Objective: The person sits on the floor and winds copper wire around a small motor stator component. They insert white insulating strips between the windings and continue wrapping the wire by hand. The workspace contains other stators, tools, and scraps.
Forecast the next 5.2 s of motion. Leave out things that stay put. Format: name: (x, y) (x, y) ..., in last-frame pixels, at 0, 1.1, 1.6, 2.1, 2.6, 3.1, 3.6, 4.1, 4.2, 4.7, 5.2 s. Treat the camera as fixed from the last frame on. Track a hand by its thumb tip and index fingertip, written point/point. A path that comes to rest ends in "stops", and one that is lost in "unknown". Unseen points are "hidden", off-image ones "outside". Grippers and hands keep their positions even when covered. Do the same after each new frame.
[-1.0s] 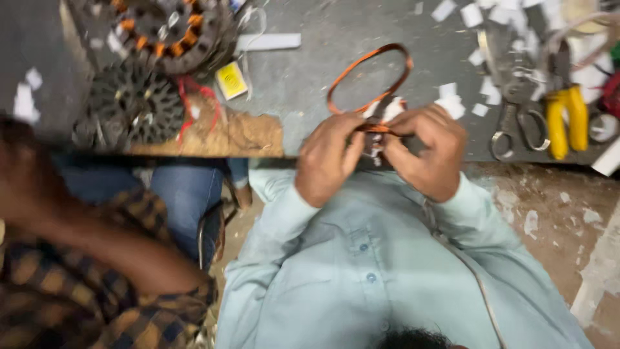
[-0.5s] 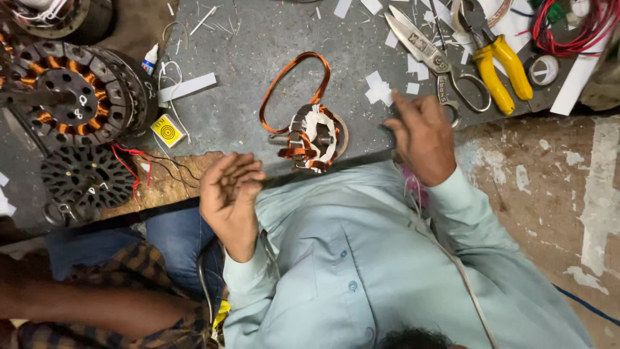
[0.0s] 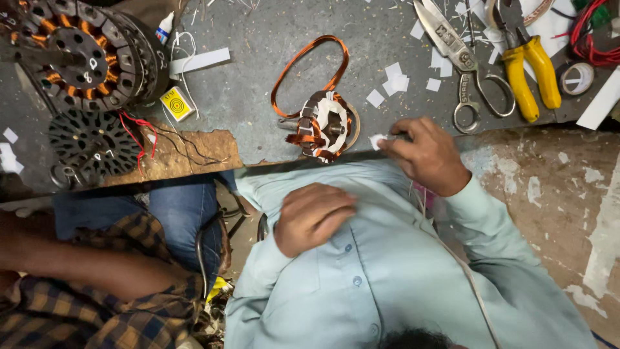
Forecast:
small white insulating paper piece: (377, 142) (338, 169) (323, 164) (318, 151) hidden hidden hidden hidden hidden hidden hidden
left hand: (349, 213)/(345, 199) (340, 175)/(341, 157) (300, 145)/(288, 120) (317, 136)/(313, 130) (316, 141)/(313, 125) (323, 147)/(321, 132) (305, 142)/(294, 118) (319, 137)/(315, 113) (319, 129)/(314, 111) (309, 120)/(307, 105) (312, 117)/(317, 104)
right hand: (385, 155)/(382, 140) (353, 173)/(353, 156) (350, 158)/(344, 153) (344, 151)/(337, 144) (334, 146)/(333, 137) (341, 141)/(346, 114) (337, 133)/(340, 125) (338, 121)/(342, 114) (337, 120)/(341, 113) (332, 115)/(335, 106) (334, 114)/(338, 107)

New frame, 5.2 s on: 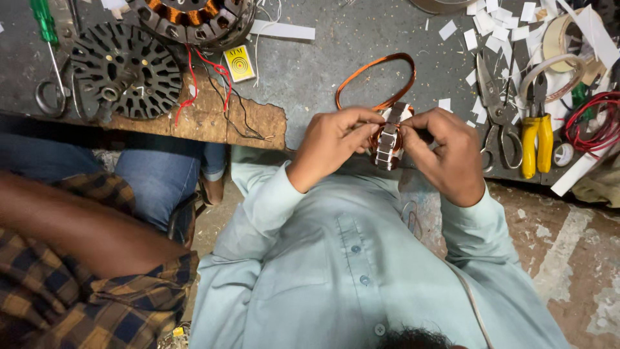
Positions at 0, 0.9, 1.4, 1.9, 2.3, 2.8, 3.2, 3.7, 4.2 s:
small stator with copper windings: (390, 136) (395, 137) (421, 138) (421, 138) (421, 138) (414, 139) (405, 136) stops
small white insulating paper piece: hidden hidden (436, 137) (412, 179) (409, 179) (421, 127) (409, 131) hidden hidden
left hand: (374, 128)/(381, 117) (365, 142)/(386, 120) (370, 183)/(377, 159) (411, 189)/(415, 168) (404, 184)/(405, 173) (401, 156)/(399, 118) (396, 158)/(395, 123) (396, 158)/(396, 120) (393, 160)/(407, 134)
right hand: (404, 132)/(409, 127) (405, 135)/(414, 130) (427, 173)/(442, 153) (419, 187)/(422, 174) (413, 181)/(416, 173) (432, 132)/(434, 125) (418, 132)/(421, 126) (417, 138)/(421, 129) (417, 141)/(417, 133)

